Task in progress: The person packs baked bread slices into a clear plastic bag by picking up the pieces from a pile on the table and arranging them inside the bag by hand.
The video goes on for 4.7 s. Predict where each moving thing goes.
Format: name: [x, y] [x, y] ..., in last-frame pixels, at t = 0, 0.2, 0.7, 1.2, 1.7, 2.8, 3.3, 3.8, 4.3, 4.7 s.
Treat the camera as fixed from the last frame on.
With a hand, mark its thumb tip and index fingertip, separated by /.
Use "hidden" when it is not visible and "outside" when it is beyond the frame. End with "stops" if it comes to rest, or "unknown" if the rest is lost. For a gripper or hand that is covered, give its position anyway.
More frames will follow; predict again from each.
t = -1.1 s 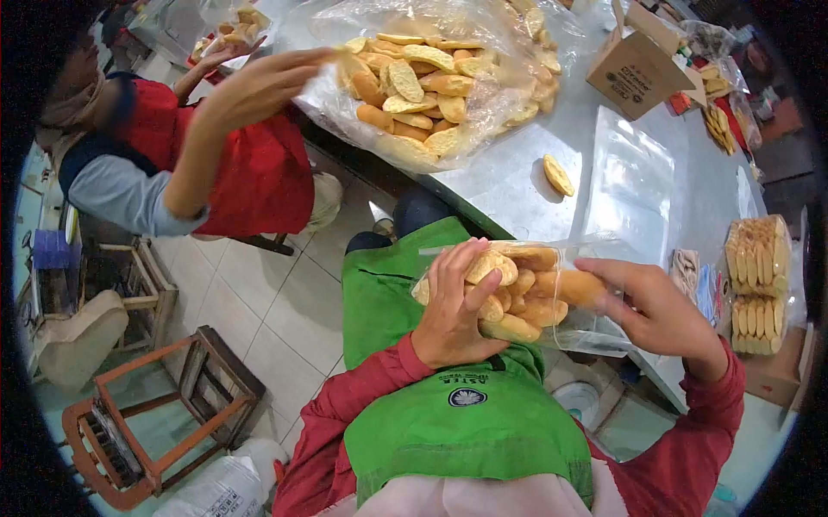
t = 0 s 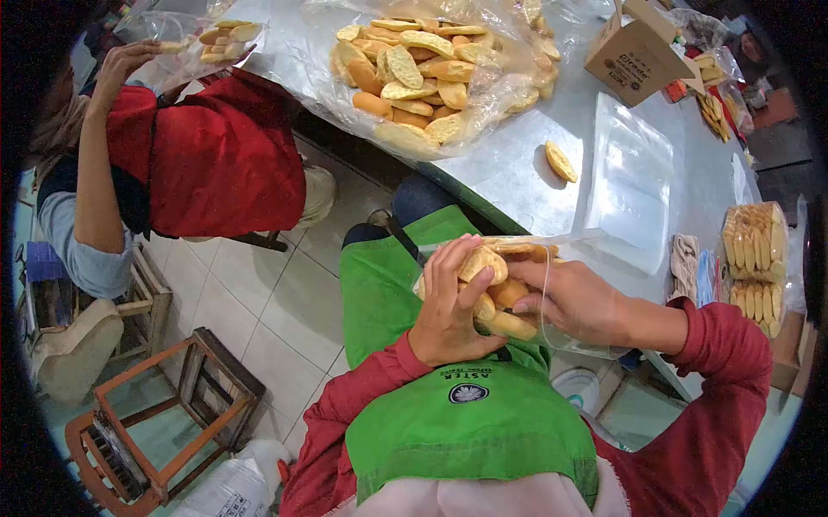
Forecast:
clear plastic bag of bread slices: [512, 290] [514, 292] [511, 293] [510, 298] [504, 299] [509, 300] [510, 303] [517, 315] [497, 315] [529, 282]
golden oval bread slice: [515, 292] [513, 293] [502, 299] [498, 301] hidden hidden hidden hidden hidden hidden
golden oval bread slice: [560, 162] [560, 162] [560, 162] [560, 162] [560, 162] [560, 162] [560, 162] [560, 162] [557, 159] [716, 210]
left hand: [509, 327]/[497, 268] [508, 329]/[499, 271] [502, 334]/[486, 256] [499, 337]/[486, 263] [498, 339]/[483, 264] [496, 341]/[491, 264] [496, 344]/[494, 273] [488, 347]/[473, 272] [461, 337]/[422, 255] [518, 329]/[512, 251]
right hand: [520, 311]/[507, 277] [526, 308]/[514, 284] [528, 315]/[511, 296] [537, 313]/[494, 283] [518, 313]/[503, 295] [524, 311]/[529, 300] [527, 317]/[529, 300] [689, 264]/[680, 236] [557, 174]/[558, 143] [715, 230]/[728, 183]

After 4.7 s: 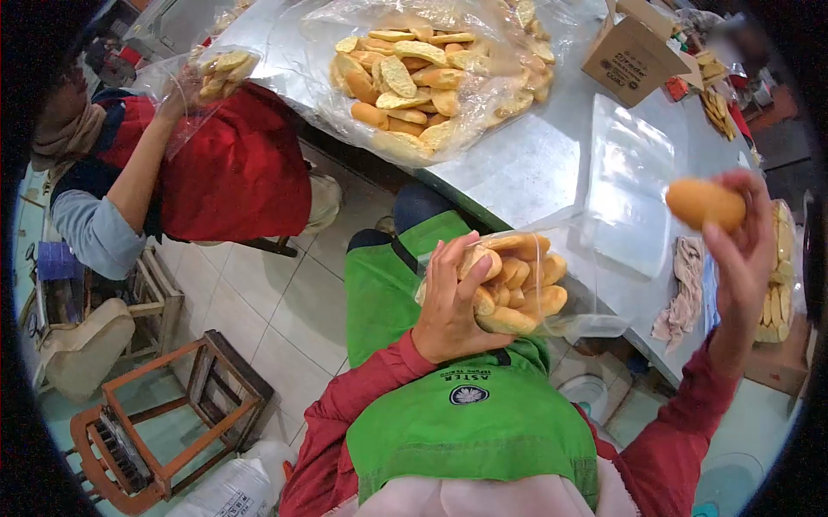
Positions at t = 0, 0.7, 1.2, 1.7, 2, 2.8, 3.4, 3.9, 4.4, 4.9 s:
clear plastic bag of bread slices: [515, 284] [519, 293] [517, 296] [514, 294] [511, 296] [510, 308] [507, 315] [508, 313] [470, 336] [477, 326]
golden oval bread slice: [705, 204] [558, 290] [536, 303] [527, 293] [516, 299] hidden hidden hidden hidden hidden
left hand: [509, 332]/[491, 252] [517, 338]/[516, 271] [517, 343]/[517, 278] [512, 338]/[510, 269] [511, 342]/[515, 274] [499, 348]/[499, 277] [499, 356]/[506, 292] [501, 354]/[499, 285] [418, 318]/[429, 265] [377, 285]/[420, 256]
right hand: [706, 226]/[719, 175] [587, 299]/[574, 268] [560, 307]/[550, 284] [548, 303]/[538, 280] [537, 312]/[523, 286] [507, 324]/[514, 308] [513, 335]/[519, 319] [511, 335]/[515, 326] [712, 279]/[723, 266] [692, 289]/[695, 289]

